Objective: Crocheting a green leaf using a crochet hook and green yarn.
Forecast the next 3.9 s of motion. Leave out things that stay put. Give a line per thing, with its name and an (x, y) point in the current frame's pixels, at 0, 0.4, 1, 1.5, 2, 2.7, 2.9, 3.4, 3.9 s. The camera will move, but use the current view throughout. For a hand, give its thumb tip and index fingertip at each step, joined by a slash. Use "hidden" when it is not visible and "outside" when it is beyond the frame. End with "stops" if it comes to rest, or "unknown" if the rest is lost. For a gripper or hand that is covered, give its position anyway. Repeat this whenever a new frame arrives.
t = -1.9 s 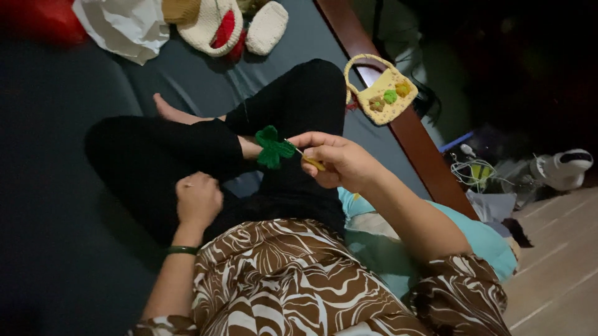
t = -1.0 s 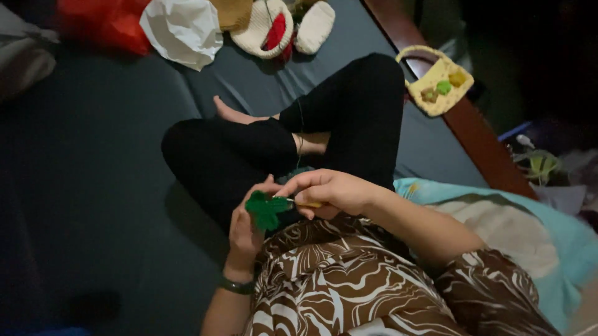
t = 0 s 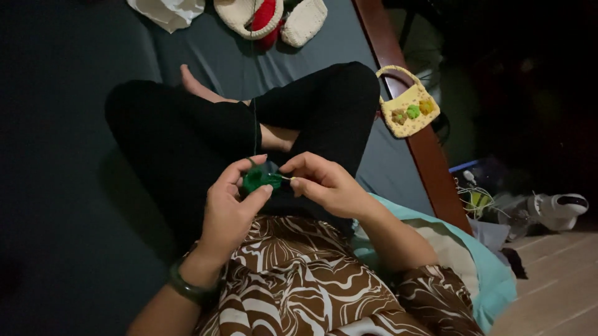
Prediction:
green crocheted leaf with yarn: (260, 180) (257, 185) (252, 190) stops
left hand: (269, 188)/(264, 156) (268, 191)/(261, 159) (262, 197)/(253, 164) (263, 198)/(246, 159) (262, 198)/(244, 160) (262, 201)/(237, 160) (261, 201)/(236, 160) (264, 202)/(244, 162) (266, 200)/(244, 161)
right hand: (292, 181)/(280, 169) (291, 186)/(281, 169) (292, 186)/(278, 168) (291, 187)/(279, 165) (292, 186)/(278, 165) (290, 186)/(278, 161) (291, 187)/(278, 163) (292, 189)/(277, 167) (290, 188)/(264, 178)

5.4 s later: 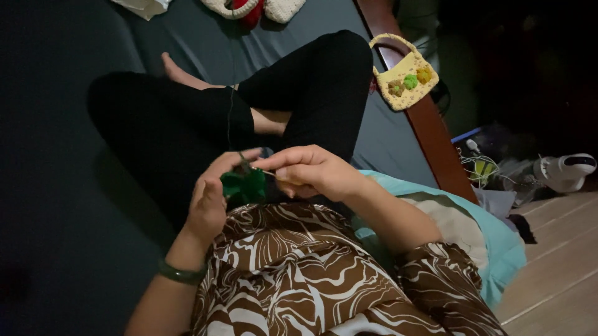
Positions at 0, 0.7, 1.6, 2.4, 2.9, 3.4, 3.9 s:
green crocheted leaf with yarn: (244, 186) (231, 183) (224, 180) (226, 171) (229, 173) (234, 184) (235, 190)
left hand: (200, 178)/(256, 152) (252, 180)/(212, 134) (248, 187)/(198, 133) (242, 191)/(225, 143) (241, 195)/(229, 146) (254, 194)/(228, 143) (258, 188)/(225, 140)
right hand: (281, 174)/(256, 163) (273, 173)/(255, 152) (279, 175)/(266, 139) (282, 179)/(265, 141) (282, 179)/(260, 148) (287, 175)/(256, 166) (280, 175)/(255, 163)

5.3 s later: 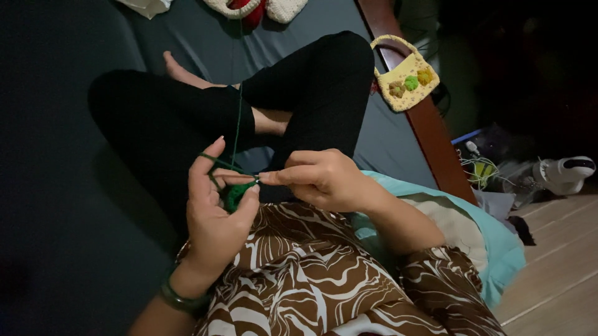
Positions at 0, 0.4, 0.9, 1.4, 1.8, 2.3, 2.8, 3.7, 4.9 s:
green crocheted leaf with yarn: (237, 194) (240, 194) (243, 189) (249, 191) (227, 176) (226, 176) (227, 178) (229, 175) (236, 181)
yellow-handled crochet hook: (263, 177) (261, 177) (261, 168) (259, 167) (257, 165) (253, 168) (273, 173) (268, 180) (275, 176)
left hand: (250, 188)/(220, 142) (248, 188)/(223, 143) (258, 173)/(230, 144) (258, 174)/(238, 156) (252, 172)/(197, 130) (244, 176)/(184, 129) (250, 178)/(202, 130) (243, 189)/(230, 140) (255, 191)/(229, 140)
right hand: (290, 177)/(265, 179) (291, 185)/(268, 181) (287, 179)/(263, 168) (277, 176)/(264, 173) (272, 170)/(256, 161) (278, 175)/(254, 163) (278, 174)/(260, 159) (282, 180)/(271, 178) (281, 174)/(259, 166)

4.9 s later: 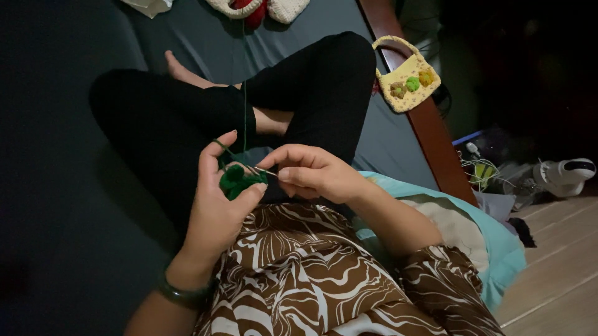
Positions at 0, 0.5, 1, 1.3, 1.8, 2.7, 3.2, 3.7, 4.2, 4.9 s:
green crocheted leaf with yarn: (238, 180) (231, 171) (229, 168) (230, 168) (227, 167) (239, 178) (241, 182) (278, 196) (262, 177) (241, 170)
yellow-handled crochet hook: (278, 175) (280, 177) (280, 178) (278, 178) (271, 178) (272, 168) (274, 173) (287, 183) (287, 171) (280, 168)
left hand: (257, 190)/(231, 139) (250, 173)/(234, 139) (249, 166)/(239, 138) (251, 166)/(242, 138) (250, 163)/(242, 140) (264, 174)/(214, 126) (267, 179)/(200, 123) (227, 194)/(256, 185) (252, 177)/(251, 136) (265, 174)/(223, 113)
right hand: (283, 174)/(261, 165) (283, 173)/(264, 165) (282, 175)/(260, 162) (284, 177)/(260, 163) (279, 182)/(257, 169) (278, 168)/(256, 151) (279, 174)/(258, 165) (295, 183)/(274, 178) (294, 170)/(273, 162) (287, 170)/(267, 157)

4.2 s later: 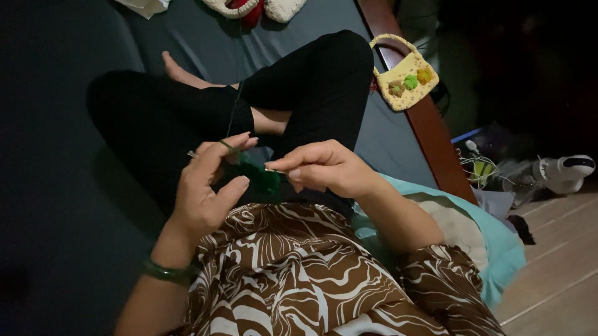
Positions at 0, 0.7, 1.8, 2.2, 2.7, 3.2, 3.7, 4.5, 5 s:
green crocheted leaf with yarn: (259, 179) (238, 172) (237, 164) (235, 166) (229, 167) (220, 163) (233, 167) stops
yellow-handled crochet hook: (284, 173) (277, 169) (274, 163) (277, 159) (281, 159) (278, 166) (275, 170) stops
left hand: (249, 180)/(248, 138) (262, 176)/(219, 115) (259, 166)/(200, 122) (256, 167)/(200, 120) (251, 168)/(198, 119) (240, 171)/(204, 124) (256, 174)/(229, 130) (250, 176)/(232, 142) (247, 177)/(232, 143)
right hand: (291, 171)/(270, 164) (284, 171)/(264, 159) (278, 163)/(269, 139) (280, 164)/(275, 135) (279, 164)/(278, 138) (276, 172)/(272, 138) (281, 171)/(259, 156) stops

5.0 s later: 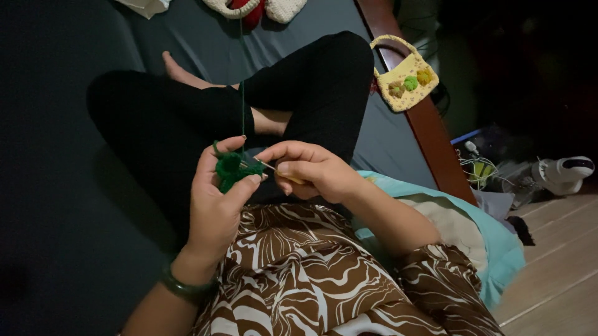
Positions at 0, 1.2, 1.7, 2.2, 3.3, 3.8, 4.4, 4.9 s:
green crocheted leaf with yarn: (235, 169) (239, 173) (262, 181) (262, 214) (234, 174) (231, 178) (233, 181) (234, 183)
yellow-handled crochet hook: (278, 172) (275, 174) (286, 164) (284, 187) (276, 169) (279, 167) (277, 174) (277, 174)
left hand: (247, 176)/(233, 142) (259, 180)/(197, 119) (269, 193)/(235, 137) (216, 155)/(208, 164) (263, 176)/(256, 147) (264, 183)/(255, 161) (265, 189)/(254, 153) (264, 188)/(253, 152)
right hand: (281, 167)/(257, 156) (280, 174)/(258, 164) (276, 173)/(272, 172) (277, 203)/(284, 206) (276, 172)/(264, 156) (283, 170)/(266, 154) (280, 175)/(259, 163) (281, 175)/(260, 163)

